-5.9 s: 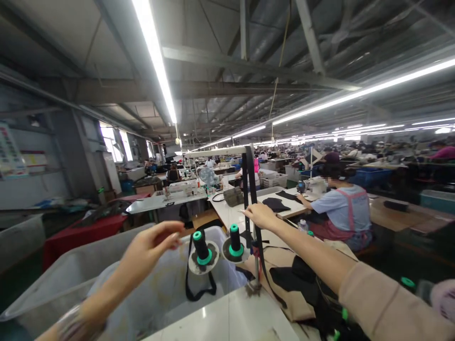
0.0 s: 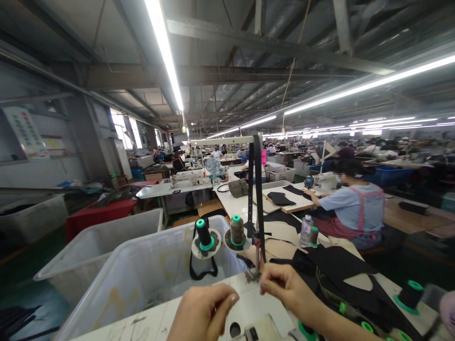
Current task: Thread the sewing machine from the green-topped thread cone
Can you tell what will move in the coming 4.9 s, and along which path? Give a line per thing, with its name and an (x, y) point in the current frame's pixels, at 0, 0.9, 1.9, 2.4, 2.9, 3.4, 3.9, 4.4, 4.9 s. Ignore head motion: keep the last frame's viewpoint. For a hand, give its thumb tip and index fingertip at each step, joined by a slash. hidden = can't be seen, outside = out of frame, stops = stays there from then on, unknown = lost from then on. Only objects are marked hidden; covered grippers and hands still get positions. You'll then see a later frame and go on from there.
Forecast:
thin sewing thread strand: (249, 288) (253, 241) (261, 259) (252, 245) (246, 218) (249, 221) (251, 221) (249, 205) (256, 185)
right hand: (258, 278)/(263, 293) (263, 241)/(264, 251) (260, 253)/(249, 252) (251, 236)/(247, 241) (247, 214)/(245, 222) (250, 219)/(247, 227) (253, 218)/(249, 225) (252, 203)/(248, 208) (257, 184)/(253, 187)

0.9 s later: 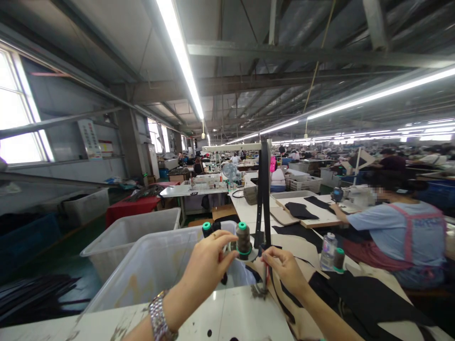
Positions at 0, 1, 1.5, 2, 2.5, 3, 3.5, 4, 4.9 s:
thin sewing thread strand: (250, 252) (255, 271) (248, 255) (248, 227) (252, 231) (253, 231) (250, 214) (258, 193) (257, 186)
left hand: (234, 254)/(239, 243) (254, 288)/(260, 288) (252, 282)/(255, 283) (231, 193)/(240, 191) (236, 188)/(233, 189) (221, 192)/(221, 192) (232, 178)/(230, 183) (259, 189)/(256, 195) (265, 187)/(259, 192)
right hand: (262, 253)/(263, 265) (254, 266)/(245, 263) (249, 245)/(245, 250) (249, 223)/(247, 231) (252, 228)/(250, 237) (255, 227)/(251, 234) (252, 212)/(249, 217) (258, 192)/(256, 195) (257, 186)/(254, 196)

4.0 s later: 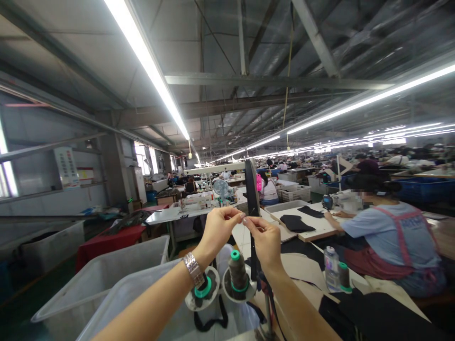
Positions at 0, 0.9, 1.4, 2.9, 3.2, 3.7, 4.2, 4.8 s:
thin sewing thread strand: (244, 219) (241, 212) (242, 209) (240, 227) (243, 217) (238, 211) (229, 207) (225, 217)
left hand: (244, 214)/(243, 221) (249, 213)/(244, 218) (248, 211)/(242, 217) (225, 217)/(227, 217) (227, 212)/(231, 213) (224, 202)/(226, 204) (227, 201)/(226, 205) (227, 195)/(227, 198)
right hand: (244, 218)/(242, 220) (241, 213)/(240, 222) (239, 213)/(247, 207) outside outside (249, 203)/(245, 212) (230, 207)/(227, 217) (223, 225)/(219, 233)

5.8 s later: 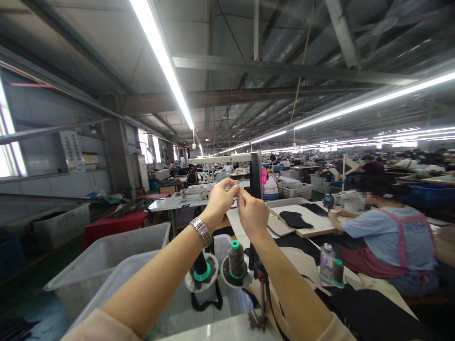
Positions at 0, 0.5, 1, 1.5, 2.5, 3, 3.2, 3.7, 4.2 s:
thin sewing thread strand: (239, 189) (236, 189) (241, 192) (250, 193) (265, 195) (247, 184) stops
left hand: (238, 186)/(238, 189) (235, 186)/(237, 190) (232, 194)/(235, 197) (227, 194)/(228, 197) (227, 194)/(229, 196) (249, 183)/(247, 188) (248, 183)/(245, 189) (254, 191)/(250, 194) (249, 190)/(249, 195)
right hand: (240, 192)/(237, 188) (230, 204)/(228, 190) unknown

